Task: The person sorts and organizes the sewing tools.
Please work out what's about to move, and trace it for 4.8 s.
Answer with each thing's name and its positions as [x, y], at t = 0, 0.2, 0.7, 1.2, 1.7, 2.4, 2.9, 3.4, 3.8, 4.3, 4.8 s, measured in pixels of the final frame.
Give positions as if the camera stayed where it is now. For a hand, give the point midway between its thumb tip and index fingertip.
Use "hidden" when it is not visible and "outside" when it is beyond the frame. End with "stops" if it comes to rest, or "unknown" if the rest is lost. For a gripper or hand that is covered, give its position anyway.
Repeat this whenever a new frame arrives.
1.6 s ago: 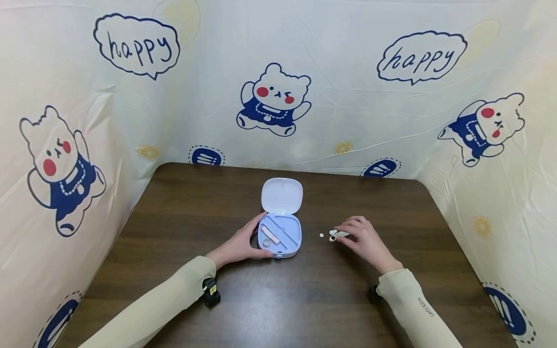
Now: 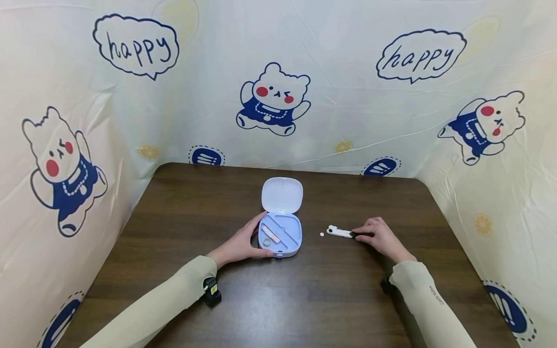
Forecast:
white thread snips with black tip: [344, 233] [344, 233] [341, 235] [336, 232] [328, 232] [316, 229] [304, 225] [293, 226] [286, 226] [281, 228] [279, 229]
right hand: [347, 236] [348, 238] [347, 241] [341, 240] [334, 239] [321, 237] [309, 235] [298, 235] [290, 237] [283, 239] [280, 239]

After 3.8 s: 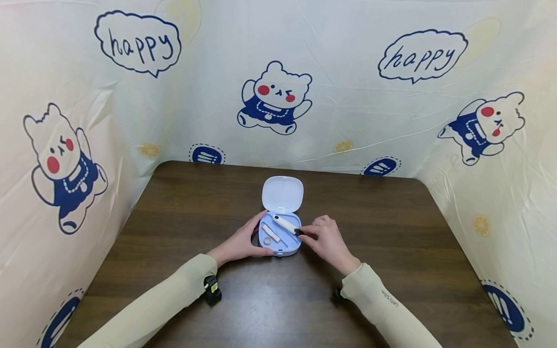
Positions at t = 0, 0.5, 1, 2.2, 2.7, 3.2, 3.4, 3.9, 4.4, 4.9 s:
right hand: [290, 236] [284, 238] [280, 238] [281, 239] [287, 234] [303, 230] [309, 230] [314, 232] stops

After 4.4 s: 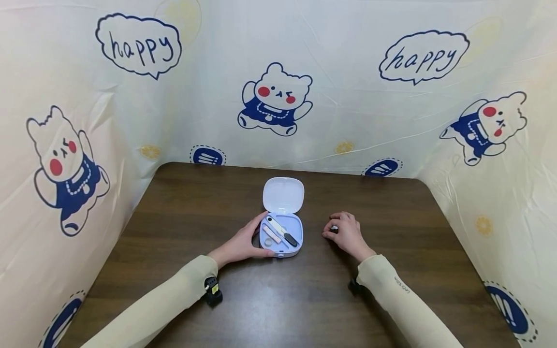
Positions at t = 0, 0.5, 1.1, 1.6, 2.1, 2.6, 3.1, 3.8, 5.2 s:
small white button: [324, 234] [323, 233] [317, 231] [308, 228] [299, 226] [294, 226] stops
right hand: [316, 235] [317, 235] [310, 231] [301, 228] [290, 228] [287, 228] [286, 229] [288, 225] [322, 223]

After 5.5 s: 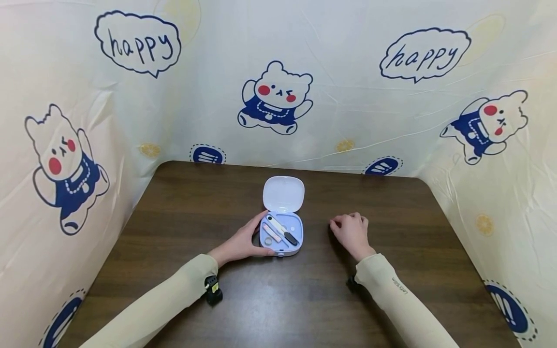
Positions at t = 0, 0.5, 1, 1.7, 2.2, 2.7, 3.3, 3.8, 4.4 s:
white needle threader: hidden hidden [335, 223] [334, 224] [332, 226] [328, 223] [318, 221] [306, 220] [295, 220]
right hand: [323, 223] [327, 226] [331, 227] [329, 226] [328, 225] [323, 223] [313, 220] [302, 219] [289, 220]

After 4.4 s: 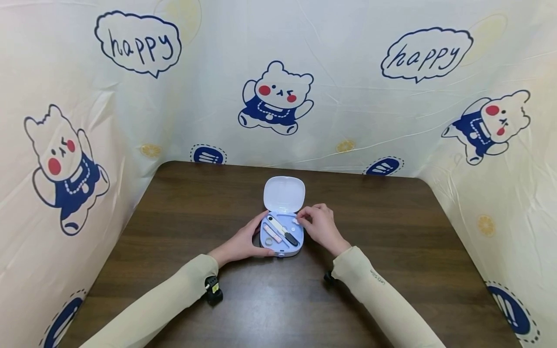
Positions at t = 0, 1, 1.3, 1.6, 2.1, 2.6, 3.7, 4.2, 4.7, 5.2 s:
lavender sewing case with hinged lid: [283, 216] [283, 216] [283, 216] [283, 216] [283, 216] [283, 216] [283, 223] [283, 228] [283, 232] [282, 233]
right hand: [290, 221] [285, 222] [285, 221] [291, 213] [299, 191] [295, 183] [293, 193] [291, 203] [289, 214] [289, 222]

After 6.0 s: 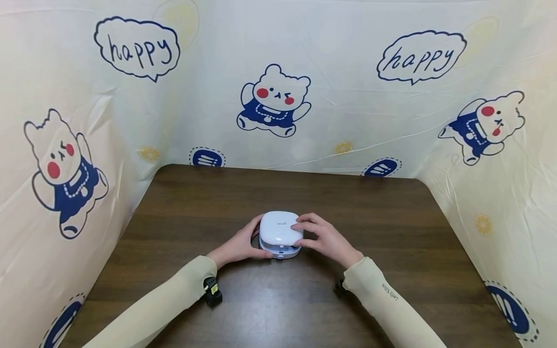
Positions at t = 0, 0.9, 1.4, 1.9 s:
right hand: [286, 239] [283, 243] [274, 237] [273, 237]

